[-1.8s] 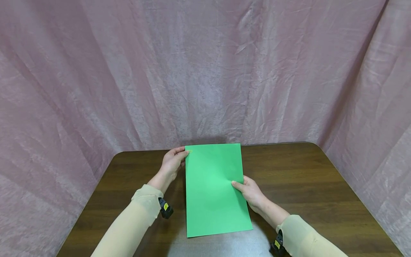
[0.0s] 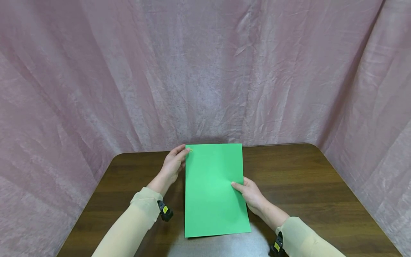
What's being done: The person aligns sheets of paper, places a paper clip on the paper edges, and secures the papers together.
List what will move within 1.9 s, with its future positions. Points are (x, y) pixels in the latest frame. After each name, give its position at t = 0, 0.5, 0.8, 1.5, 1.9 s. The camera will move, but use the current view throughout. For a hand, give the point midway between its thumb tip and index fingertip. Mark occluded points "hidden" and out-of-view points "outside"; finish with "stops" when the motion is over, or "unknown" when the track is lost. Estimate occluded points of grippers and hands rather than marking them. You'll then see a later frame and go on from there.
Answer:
green paper sheets with a yellow paper clip: (216, 188) (216, 188) (217, 186) (220, 181) (222, 179)
left hand: (185, 146) (188, 148) (188, 149) (186, 160) (188, 169)

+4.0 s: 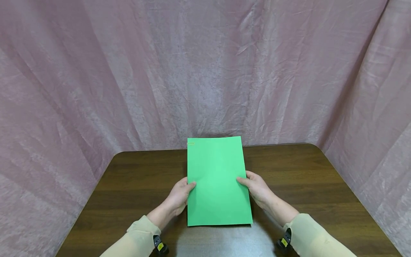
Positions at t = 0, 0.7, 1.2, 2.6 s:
right hand: (234, 176) (239, 182) (239, 184) (240, 181)

